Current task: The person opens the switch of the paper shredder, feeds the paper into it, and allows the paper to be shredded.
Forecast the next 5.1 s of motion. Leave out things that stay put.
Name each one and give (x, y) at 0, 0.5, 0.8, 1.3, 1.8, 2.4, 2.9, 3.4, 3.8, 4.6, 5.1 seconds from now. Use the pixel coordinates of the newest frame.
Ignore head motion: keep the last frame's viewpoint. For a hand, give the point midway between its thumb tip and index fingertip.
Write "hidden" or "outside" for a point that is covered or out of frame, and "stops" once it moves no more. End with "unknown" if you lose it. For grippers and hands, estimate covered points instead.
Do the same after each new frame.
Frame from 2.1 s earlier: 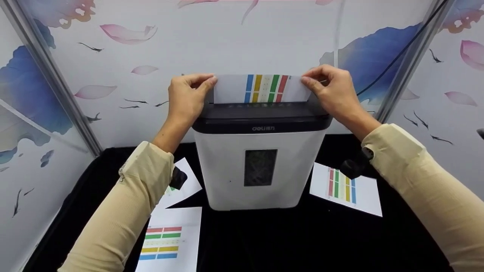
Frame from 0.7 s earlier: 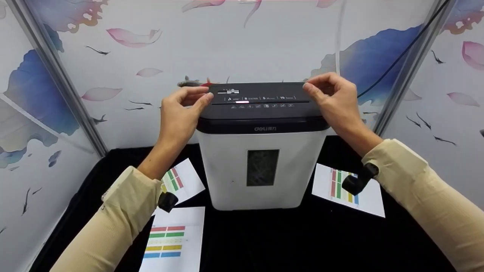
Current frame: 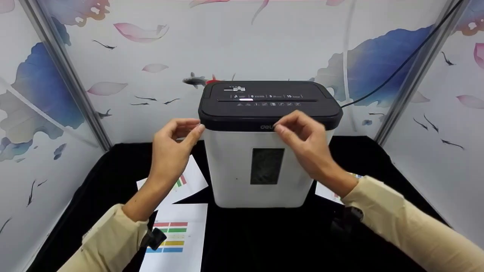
white paper sheet with colored bars: (176, 236) (176, 236) (176, 236) (176, 236) (176, 236) (176, 236) (175, 236) (174, 239) (174, 237) (188, 227) (207, 215)
left hand: (206, 126) (194, 165) (180, 186) (180, 216) (168, 234) (157, 228) (157, 228) (157, 231) (158, 229) (168, 213) (187, 202)
right hand: (280, 129) (250, 160) (237, 177) (225, 195) (214, 210) (214, 216) (212, 220) (203, 223) (205, 221) (218, 213) (239, 199)

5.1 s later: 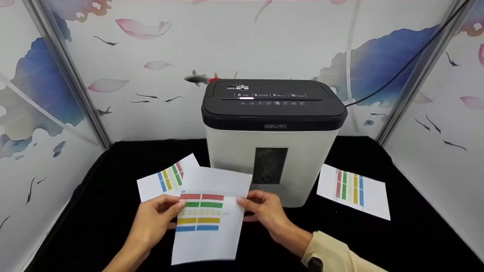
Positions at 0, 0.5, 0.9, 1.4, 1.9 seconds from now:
white paper sheet with colored bars: (211, 215) (232, 202) (247, 179) (264, 136) (271, 100)
left hand: (189, 201) (210, 195) (223, 174) (236, 128) (243, 92)
right hand: (241, 199) (262, 187) (278, 166) (297, 125) (302, 86)

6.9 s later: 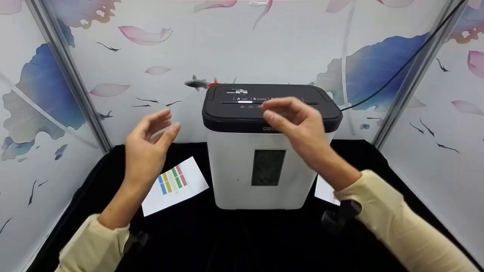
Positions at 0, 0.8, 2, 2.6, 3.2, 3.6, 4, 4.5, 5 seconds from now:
white paper sheet with colored bars: (174, 184) (174, 184) (171, 184) (170, 184) (168, 190) (163, 202) (160, 204) (166, 205) (179, 199)
left hand: (180, 119) (162, 179) (147, 202) (146, 205) (148, 211) (140, 221) (139, 229) (145, 230) (152, 224)
right hand: (268, 112) (211, 179) (195, 187) (200, 185) (199, 185) (194, 191) (196, 199) (203, 202) (220, 198)

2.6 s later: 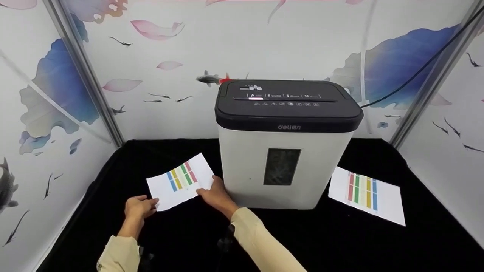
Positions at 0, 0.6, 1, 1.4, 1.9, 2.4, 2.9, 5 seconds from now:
white paper sheet with colored bars: (181, 181) (179, 187) (174, 198) (171, 200) (177, 202) (190, 197) (206, 197) (293, 147)
left hand: (157, 201) (159, 207) (151, 216) (151, 225) (156, 226) (163, 221) (174, 216) (240, 164)
right hand: (211, 182) (209, 182) (205, 188) (207, 196) (214, 200) (231, 197) (252, 198) (347, 155)

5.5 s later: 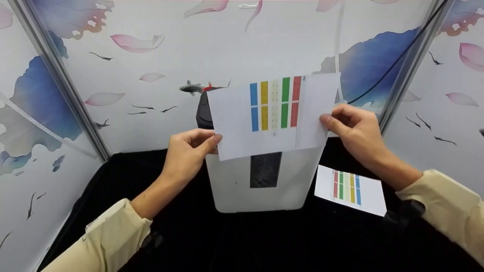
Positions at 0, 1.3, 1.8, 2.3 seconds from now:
white paper sheet with colored bars: (274, 116) (268, 70) (267, 76) (269, 78)
left hand: (225, 138) (226, 86) (224, 87) (226, 92)
right hand: (324, 120) (313, 75) (309, 83) (310, 86)

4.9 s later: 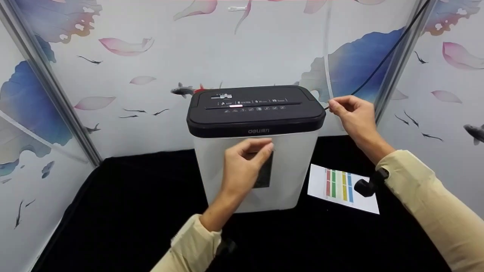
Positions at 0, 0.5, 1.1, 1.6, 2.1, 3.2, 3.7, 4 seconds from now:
left hand: (276, 144) (307, 169) (327, 186) (326, 183) (325, 183) (320, 190) (320, 189) (323, 187)
right hand: (331, 104) (344, 127) (350, 151) (359, 169) (366, 181) (373, 199) (377, 200) (379, 200)

